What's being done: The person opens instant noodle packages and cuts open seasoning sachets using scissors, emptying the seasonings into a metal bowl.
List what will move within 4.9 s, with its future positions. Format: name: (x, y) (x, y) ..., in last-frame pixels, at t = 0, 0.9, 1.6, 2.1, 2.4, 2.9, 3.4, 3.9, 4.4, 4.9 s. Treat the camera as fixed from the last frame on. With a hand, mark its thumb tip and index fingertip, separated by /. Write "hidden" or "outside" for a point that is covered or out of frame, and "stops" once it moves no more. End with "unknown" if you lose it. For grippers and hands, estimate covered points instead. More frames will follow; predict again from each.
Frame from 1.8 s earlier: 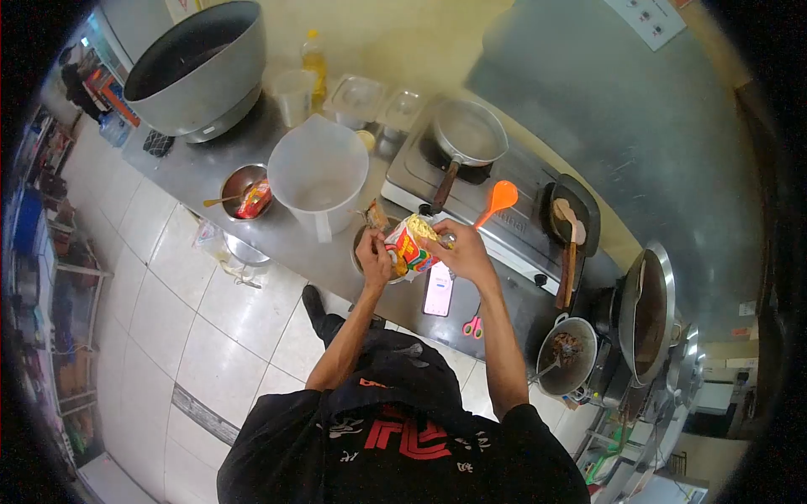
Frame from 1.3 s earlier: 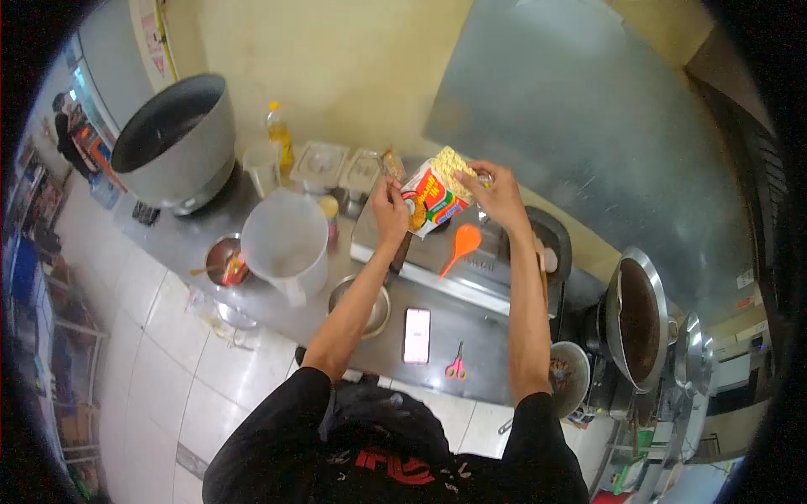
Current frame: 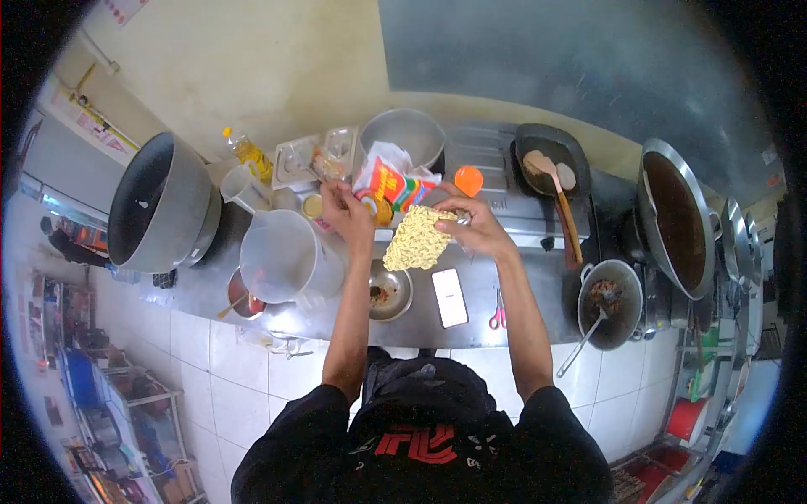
white printed noodle wrapper: (393, 184) (378, 303) (369, 314) (370, 321) (389, 302) (423, 303) (432, 315) (439, 305) (361, 321) (329, 330)
dry yellow noodle block: (419, 238) (408, 323) (398, 332) (382, 346) (390, 329) (410, 333) (441, 339) (448, 331) (368, 348) (355, 347)
clear seasoning oil sachet: (324, 165) (343, 279) (363, 306) hidden hidden hidden hidden hidden hidden hidden
silver foil seasoning sachet: (462, 218) (436, 301) (428, 309) (419, 322) (432, 314) (453, 324) (478, 333) (483, 325) (402, 345) (385, 351)
left hand: (347, 189)/(348, 186) (305, 295)/(309, 294) (306, 320)/(308, 319) (329, 344)/(329, 342) (334, 356)/(332, 355) (362, 437)/(362, 433) outside outside/(340, 492) (319, 357)/(313, 329) (316, 329)/(317, 330)
right hand: (438, 226)/(434, 212) (418, 319)/(411, 303) (409, 329)/(402, 309) (398, 345)/(388, 325) (407, 330)/(401, 314) (429, 332)/(428, 315) (456, 340)/(455, 325) (463, 327)/(464, 315) (382, 350)/(383, 336) (367, 348)/(368, 338)

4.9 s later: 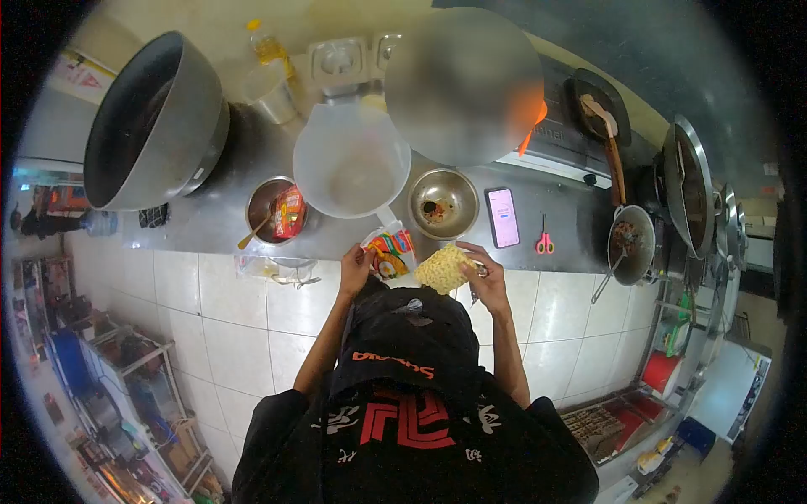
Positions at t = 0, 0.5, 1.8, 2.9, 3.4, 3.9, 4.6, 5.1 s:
white printed noodle wrapper: (390, 251) (369, 230) (381, 244) stops
dry yellow noodle block: (444, 268) (392, 248) (401, 242) stops
silver foil seasoning sachet: (480, 271) hidden (470, 268) (518, 254) (490, 236) (454, 212) (469, 216) (458, 216)
pink-handled scissors: (543, 238) (543, 238) (543, 238) (556, 248) (485, 266) (490, 224) (503, 241) (497, 240)
left hand: (374, 250)/(373, 252) (360, 244)/(358, 242) (474, 272)/(463, 273) (518, 269)/(507, 263) (475, 276)/(471, 251) (464, 226)/(457, 217) (478, 230)/(464, 222) (468, 230)/(456, 221)
right hand: (460, 269)/(459, 258) (411, 241)/(408, 248) (520, 241)/(525, 230) (554, 255)/(562, 236) (497, 274)/(500, 244) (498, 227)/(511, 205) (510, 256)/(517, 244) (503, 256)/(507, 243)

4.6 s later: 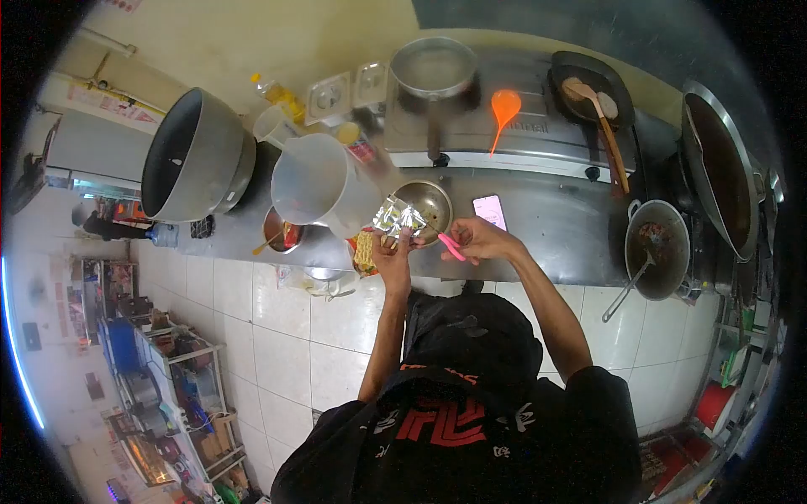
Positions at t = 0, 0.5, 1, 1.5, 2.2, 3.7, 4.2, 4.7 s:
silver foil seasoning sachet: (398, 217) (391, 218) (399, 220) (411, 216) (410, 213) (418, 215) stops
pink-handled scissors: (446, 242) (439, 241) (431, 235) (429, 225) (422, 205) (430, 207) stops
left hand: (407, 230)/(398, 223) (400, 230)/(392, 224) (407, 232)/(402, 226) (415, 236)/(409, 223) (406, 220)/(402, 205) (414, 215)/(414, 210) (418, 217)/(411, 208) (421, 217)/(419, 205)
right hand: (451, 257)/(461, 243) (438, 256)/(449, 244) (427, 251)/(444, 238) (429, 234)/(438, 230) (425, 211)/(418, 188) (432, 214)/(427, 197) stops

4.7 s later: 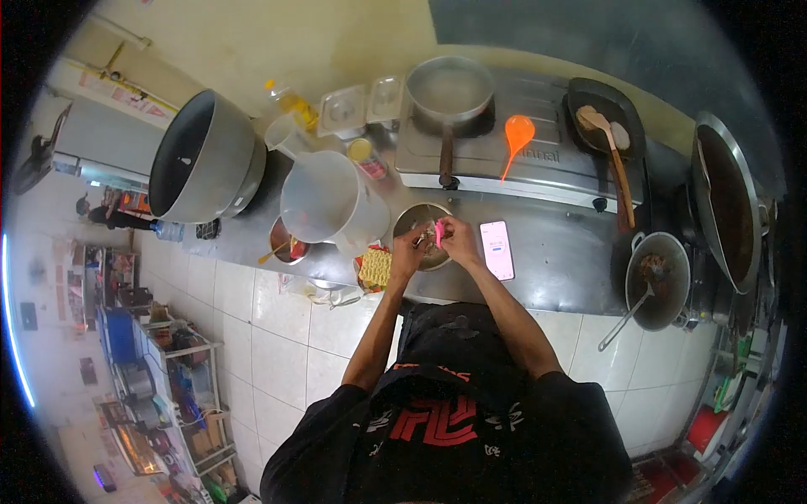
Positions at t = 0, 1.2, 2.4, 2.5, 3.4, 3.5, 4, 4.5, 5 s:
white printed noodle wrapper: (361, 268) (361, 268) (355, 252) (355, 251) (344, 279) (342, 274) (332, 275) (343, 269) (362, 270)
dry yellow noodle block: (375, 267) (375, 267) (366, 275) (363, 273) (341, 305) (340, 303) (342, 306) (347, 296) (350, 282)
silver foil seasoning sachet: (427, 237) (428, 250) (404, 296) (399, 294) (350, 274) (343, 268) (356, 284) (370, 285) (387, 283)
pink-handled scissors: (438, 233) (544, 279) stops
left hand: (428, 240)/(427, 229) (411, 258)/(421, 245) (360, 293)/(360, 256) (359, 293)/(357, 255) (324, 316)/(337, 286) (323, 313)/(334, 285) (325, 317)/(335, 288) (333, 311)/(343, 277) (337, 300)/(341, 262)
right hand: (440, 237)/(439, 223) (436, 258)/(434, 254) (401, 301)/(407, 306) (398, 298)/(403, 303) (357, 277)/(364, 270) (353, 278)/(358, 270) (351, 289)/(352, 283) (363, 297)/(362, 277) (382, 291)/(386, 281)

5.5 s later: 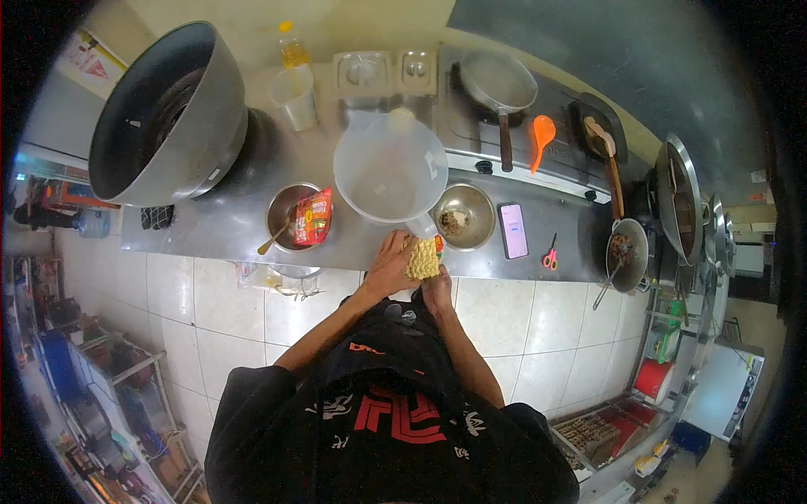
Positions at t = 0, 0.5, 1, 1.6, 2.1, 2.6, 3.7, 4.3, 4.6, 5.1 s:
dry yellow noodle block: (422, 258) (416, 254) (406, 251) stops
red instant noodle packet: (313, 217) (313, 217) (313, 217) (313, 217) (315, 207) (327, 252) (397, 423) (323, 468) (325, 496) outside
long gold spoon: (275, 237) (275, 237) (275, 237) (276, 233) (262, 229) (251, 226) (250, 219) stops
left hand: (416, 279)/(420, 237) (408, 273)/(412, 236) (388, 306)/(393, 289) (269, 254)/(264, 241) (278, 243)/(272, 237) (259, 241)/(259, 237) (378, 431)/(385, 413) (293, 476)/(290, 466) outside/(288, 500) outside
right hand: (432, 267)/(435, 268) (424, 275)/(431, 263) (443, 327)/(449, 340) (373, 287)/(383, 281) (315, 225)/(317, 223) (332, 276)/(332, 262) (400, 428)/(397, 422) (314, 484)/(296, 474) outside/(311, 496) outside

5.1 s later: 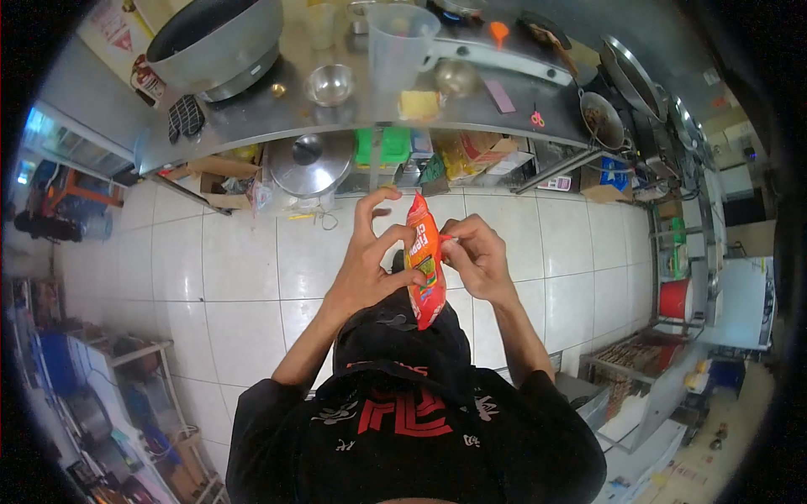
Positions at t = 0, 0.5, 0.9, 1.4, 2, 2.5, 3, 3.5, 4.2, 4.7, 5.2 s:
red instant noodle packet: (425, 261) (396, 294) (365, 353) (358, 283) (377, 219) (406, 131) (373, 103) (295, 98) (261, 105) (254, 109) (255, 100)
left hand: (429, 277)/(410, 244) (394, 311)/(384, 295) (346, 369)/(358, 364) (293, 312)/(321, 268) (353, 214)/(355, 202) (392, 126)/(390, 123) (356, 95)/(359, 98) (290, 90)/(293, 93) (258, 86)/(260, 92) (252, 92)/(256, 99) (245, 93)/(251, 97)
right hand: (446, 241)/(448, 237) (405, 310)/(398, 297) (403, 349)/(397, 346) (390, 289)/(386, 286) (488, 242)/(486, 252) (435, 129)/(437, 113) (401, 91)/(402, 87) (303, 78)/(311, 75) (277, 95)/(273, 88) (271, 100)/(269, 93) (289, 76)/(292, 78)

